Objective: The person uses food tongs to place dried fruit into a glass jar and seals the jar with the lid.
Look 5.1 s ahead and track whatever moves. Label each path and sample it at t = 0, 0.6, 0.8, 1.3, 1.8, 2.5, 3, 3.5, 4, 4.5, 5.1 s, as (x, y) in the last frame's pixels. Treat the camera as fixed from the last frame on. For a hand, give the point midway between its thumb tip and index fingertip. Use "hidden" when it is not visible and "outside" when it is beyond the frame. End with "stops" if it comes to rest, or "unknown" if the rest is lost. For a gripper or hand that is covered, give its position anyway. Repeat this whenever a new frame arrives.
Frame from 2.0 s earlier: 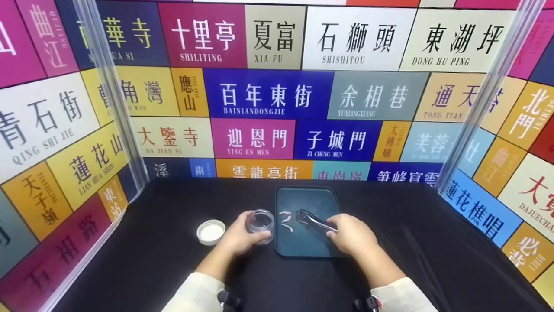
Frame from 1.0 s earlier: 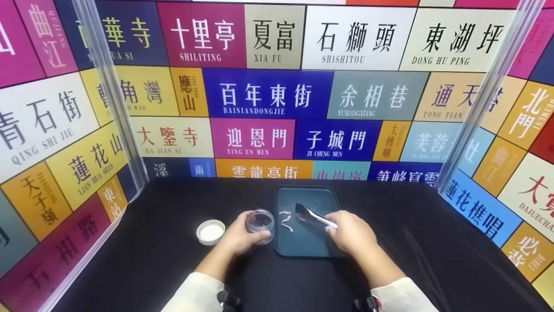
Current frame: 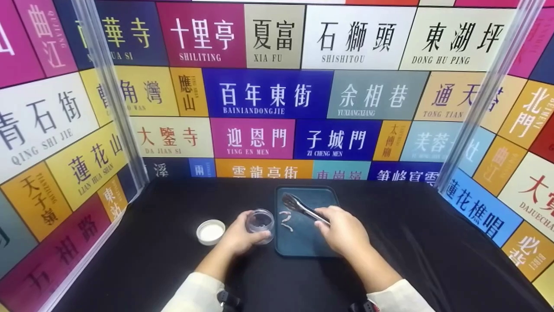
metal food tongs: (308, 211) (293, 215) (288, 218) (285, 220) (291, 217) (305, 217) (310, 222) (311, 225) (315, 223) stops
right hand: (320, 213) (306, 217) (302, 219) (299, 221) (304, 216) (318, 216) (322, 223) (325, 225) (330, 223) stops

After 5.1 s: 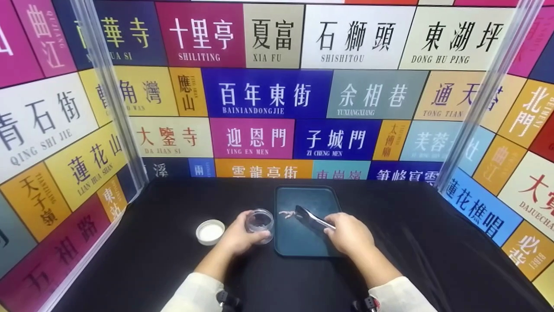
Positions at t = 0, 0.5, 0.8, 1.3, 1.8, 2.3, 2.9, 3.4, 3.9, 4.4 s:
metal food tongs: (317, 219) (314, 215) (310, 213) (303, 213) (300, 212) (294, 214) (288, 218) (288, 218) (294, 215) (306, 213)
dried fruit strip: hidden hidden hidden (279, 204) (275, 204) (268, 205) (260, 209) (258, 211) hidden hidden
right hand: (330, 221) (327, 218) (323, 217) (317, 216) (314, 216) (308, 218) (302, 220) (302, 220) (307, 215) (318, 213)

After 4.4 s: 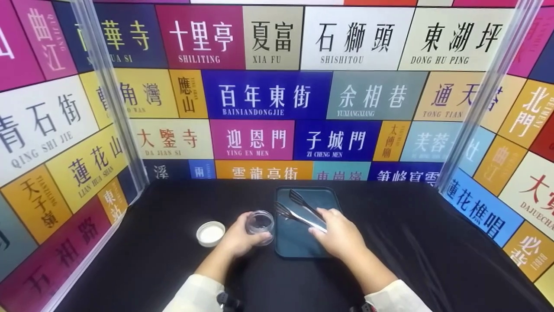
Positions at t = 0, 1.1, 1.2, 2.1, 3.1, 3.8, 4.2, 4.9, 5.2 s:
dried fruit strip: hidden hidden hidden hidden hidden (288, 203) (287, 201) (277, 202) (271, 205)

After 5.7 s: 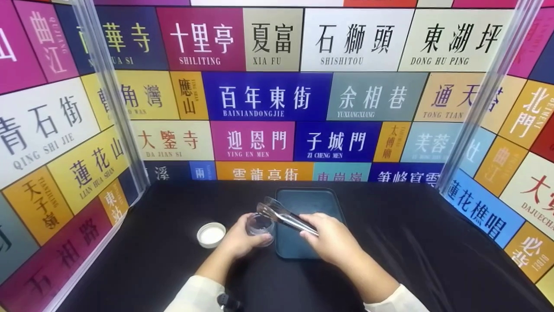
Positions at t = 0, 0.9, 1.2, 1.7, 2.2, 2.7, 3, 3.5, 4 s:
metal food tongs: (291, 218) (290, 219) (292, 218) (303, 214) (308, 217) (309, 223) stops
right hand: (305, 220) (304, 219) (306, 217) (315, 214) (321, 217) (322, 223) stops

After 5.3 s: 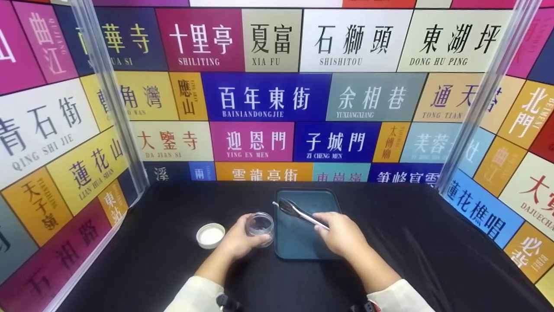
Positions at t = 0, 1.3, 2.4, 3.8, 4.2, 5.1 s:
metal food tongs: (306, 217) (290, 219) (288, 219) (321, 200) (337, 198) (381, 202)
dried fruit strip: (276, 205) (256, 207) hidden hidden hidden hidden
right hand: (319, 216) (305, 219) (305, 220) (335, 202) (350, 199) (391, 204)

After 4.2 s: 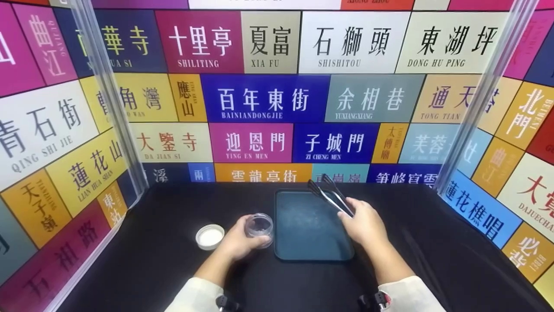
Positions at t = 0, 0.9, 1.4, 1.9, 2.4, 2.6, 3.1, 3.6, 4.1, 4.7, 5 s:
metal food tongs: (336, 198) (380, 203) (387, 211) (389, 219) (390, 219) (389, 217) (394, 225) stops
right hand: (349, 200) (390, 205) (399, 212) (401, 218) (400, 218) (398, 212) (362, 197) (320, 205) (292, 215) (273, 219) (269, 221)

